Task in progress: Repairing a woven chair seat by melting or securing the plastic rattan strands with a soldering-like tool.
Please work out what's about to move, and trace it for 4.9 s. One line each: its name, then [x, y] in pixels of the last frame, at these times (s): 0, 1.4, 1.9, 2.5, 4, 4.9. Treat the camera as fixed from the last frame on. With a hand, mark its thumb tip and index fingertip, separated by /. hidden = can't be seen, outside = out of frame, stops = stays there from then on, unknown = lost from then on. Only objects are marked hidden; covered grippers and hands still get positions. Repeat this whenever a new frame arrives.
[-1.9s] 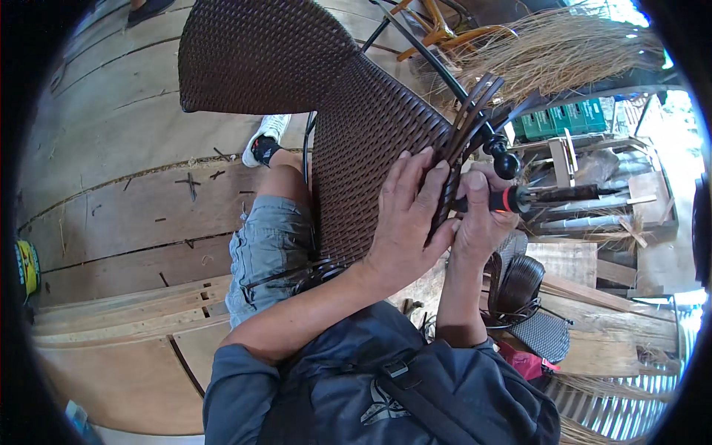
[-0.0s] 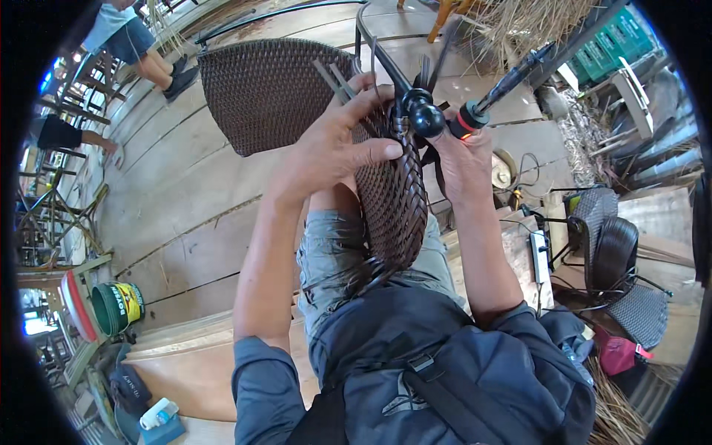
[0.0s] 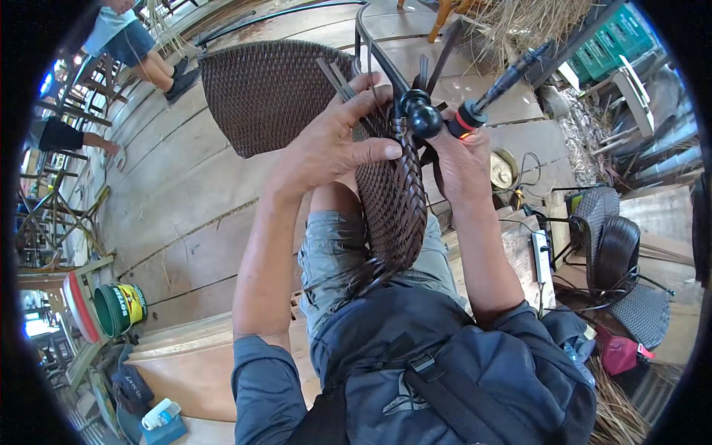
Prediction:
brown woven rattan chair with black metal frame: [362, 111] [428, 90] [407, 92] [406, 94] [405, 92] [415, 91]
soldering iron with red and black handle: [476, 110] [442, 103] [423, 102] [426, 104] [413, 100] [425, 100]
left hand: [398, 154]/[388, 97] [372, 127]/[370, 101] [378, 172]/[365, 107] [278, 154]/[265, 121] [386, 154]/[371, 114] [407, 156]/[393, 110]
right hand: [421, 121]/[421, 121] [430, 118]/[412, 107] [402, 123]/[396, 112] [399, 120]/[398, 121] [396, 120]/[381, 105] [409, 112]/[391, 108]

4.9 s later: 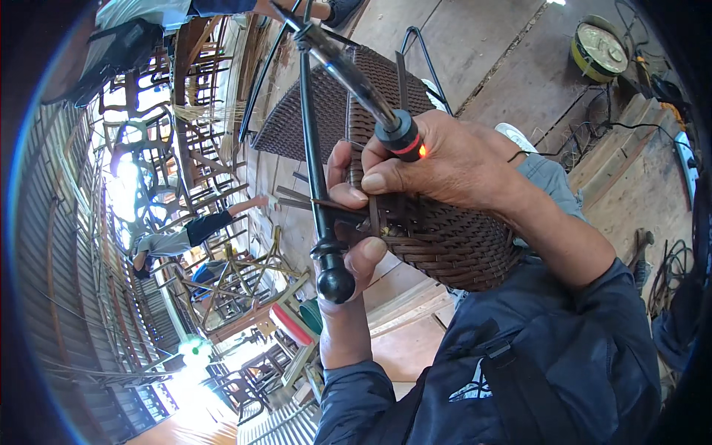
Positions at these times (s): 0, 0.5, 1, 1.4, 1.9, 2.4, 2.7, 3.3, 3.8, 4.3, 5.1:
brown woven rattan chair with black metal frame: [367, 133] [376, 128] [389, 151] [372, 142] [347, 148] [369, 126] [373, 136] [364, 138] [392, 172] [424, 202] [406, 192]
soldering iron with red and black handle: [392, 126] [394, 124] [459, 77] [463, 166] [385, 167] [359, 164] [391, 119] [398, 117] [400, 117] [406, 117] [411, 101]
left hand: [385, 251]/[359, 188] [377, 251]/[344, 188] [371, 249]/[335, 191] [383, 247]/[345, 176] [389, 231]/[350, 171] [398, 246]/[272, 162] [391, 256]/[266, 170] [352, 241]/[339, 206] [360, 217]/[355, 200] [359, 213]/[358, 203] [369, 191]/[355, 179]
right hand: [368, 186]/[362, 177] [369, 187]/[364, 182] [415, 142]/[397, 102] [423, 220]/[423, 203] [378, 204]/[361, 183] [364, 198]/[366, 188] [373, 175]/[376, 178] [375, 165]/[375, 170] [374, 156]/[369, 161] [371, 149]/[369, 153] [378, 126]/[384, 137]

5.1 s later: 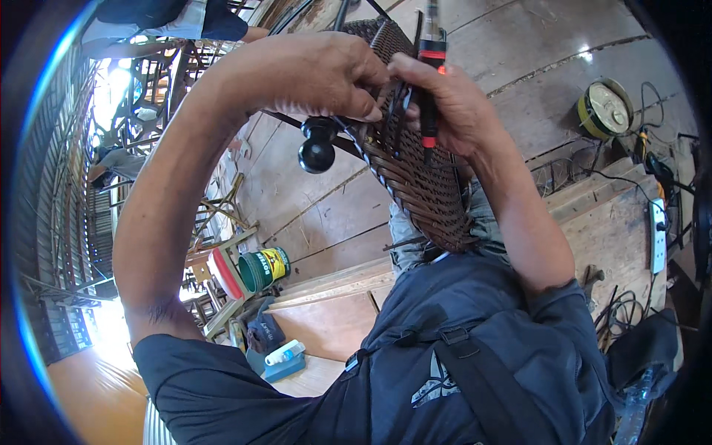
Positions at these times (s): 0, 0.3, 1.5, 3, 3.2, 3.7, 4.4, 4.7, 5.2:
brown woven rattan chair with black metal frame: [395, 128] [402, 112] [413, 112] [381, 82] [379, 97] [379, 114] [354, 127] [358, 115] [354, 110]
soldering iron with red and black handle: [432, 47] [549, 108] [612, 206] [610, 120] [606, 130] stops
left hand: [365, 113]/[355, 103] [374, 112]/[361, 105] [371, 98]/[365, 94] [361, 183]/[339, 156] [357, 169]/[333, 141] [376, 152]/[369, 139] [474, 232]/[421, 174] [477, 236]/[431, 175] [475, 229]/[426, 179]
right hand: [392, 68]/[392, 80] [523, 111]/[519, 120] [599, 217]/[598, 215] [610, 122]/[612, 119] [520, 118]/[512, 109] [548, 176]/[542, 166] [390, 107]/[402, 85] [407, 99]/[411, 79] [402, 108]/[405, 98]

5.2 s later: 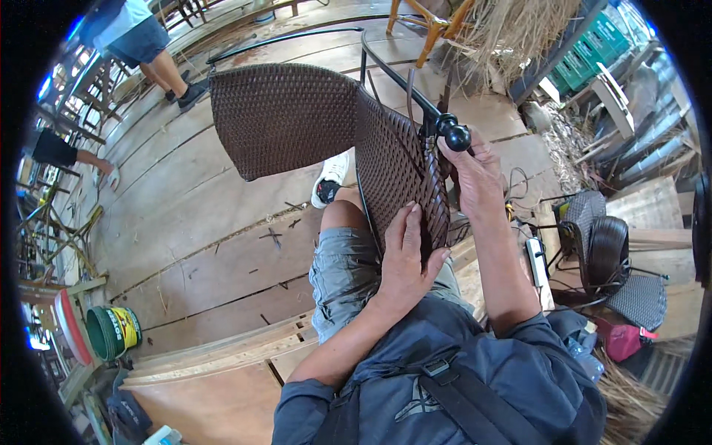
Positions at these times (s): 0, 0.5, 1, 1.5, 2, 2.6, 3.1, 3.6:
brown woven rattan chair with black metal frame: [373, 133] [353, 135] [340, 142] [343, 146] [345, 137] [384, 154] [400, 150] [425, 137]
left hand: [443, 251]/[414, 207] [415, 144]/[409, 130] [387, 151]/[393, 147] [438, 122]/[442, 107] [445, 125]/[444, 108] [415, 134]/[415, 119] [397, 150]/[361, 127] [389, 184]/[372, 152]
right hand: [442, 141]/[444, 136] [449, 134]/[449, 123] [473, 137]/[478, 123] [478, 136]/[472, 114] [475, 136]/[472, 119] [441, 139]/[432, 138] [449, 141]/[441, 127] [439, 157]/[429, 149]

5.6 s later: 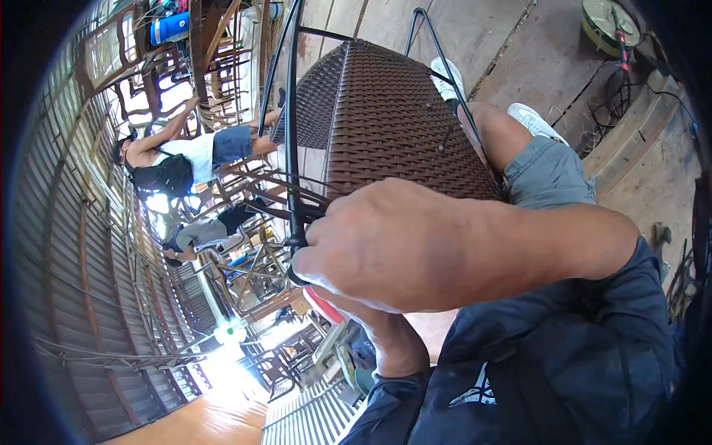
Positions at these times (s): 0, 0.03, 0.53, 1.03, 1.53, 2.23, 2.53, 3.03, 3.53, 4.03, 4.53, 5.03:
brown woven rattan chair with black metal frame: [378, 128] [376, 129] [366, 133] [367, 120] [358, 120] [345, 183] [347, 193] [351, 205] [362, 190] [361, 195] [349, 183] [346, 168]
left hand: [338, 228]/[322, 223] [335, 227]/[321, 221] [320, 238]/[313, 230] [319, 244]/[315, 232] [321, 237]/[315, 220] [365, 219]/[354, 203] [369, 211]/[362, 194] [384, 217]/[356, 198] [382, 224]/[352, 206] [380, 226]/[346, 212] [358, 227]/[334, 199] [357, 237]/[352, 209]
right hand: [338, 276]/[322, 262] [340, 277]/[321, 264] [389, 162]/[380, 168] [324, 203]/[331, 192] [336, 184]/[338, 188] [382, 158]/[387, 106] [360, 185]/[347, 168] [335, 195]/[331, 171] [329, 152]/[327, 145] [335, 196]/[336, 182] [341, 185]/[350, 186] [344, 183]/[351, 191]

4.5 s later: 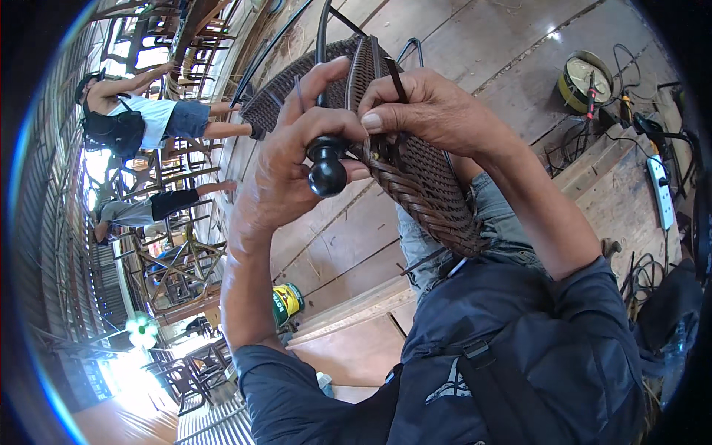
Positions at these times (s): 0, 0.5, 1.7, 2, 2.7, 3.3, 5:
brown woven rattan chair with black metal frame: [373, 122] [370, 111] [394, 103] [374, 100] [375, 108] [372, 113] [377, 106]
soldering iron with red and black handle: [591, 96] [591, 96] [591, 96] [599, 105] [576, 116] [511, 152] [490, 138]
left hand: [364, 173]/[360, 128] [360, 184]/[369, 149] [340, 188]/[327, 156] [364, 190]/[358, 154] [350, 168]/[353, 130] [358, 176]/[353, 133] [354, 172]/[352, 131]
right hand: [364, 122]/[365, 132] [362, 126]/[361, 139] [550, 88]/[557, 86] [590, 113]/[596, 121] [597, 141]/[595, 115] [547, 181]/[553, 148] [542, 173]/[547, 118]

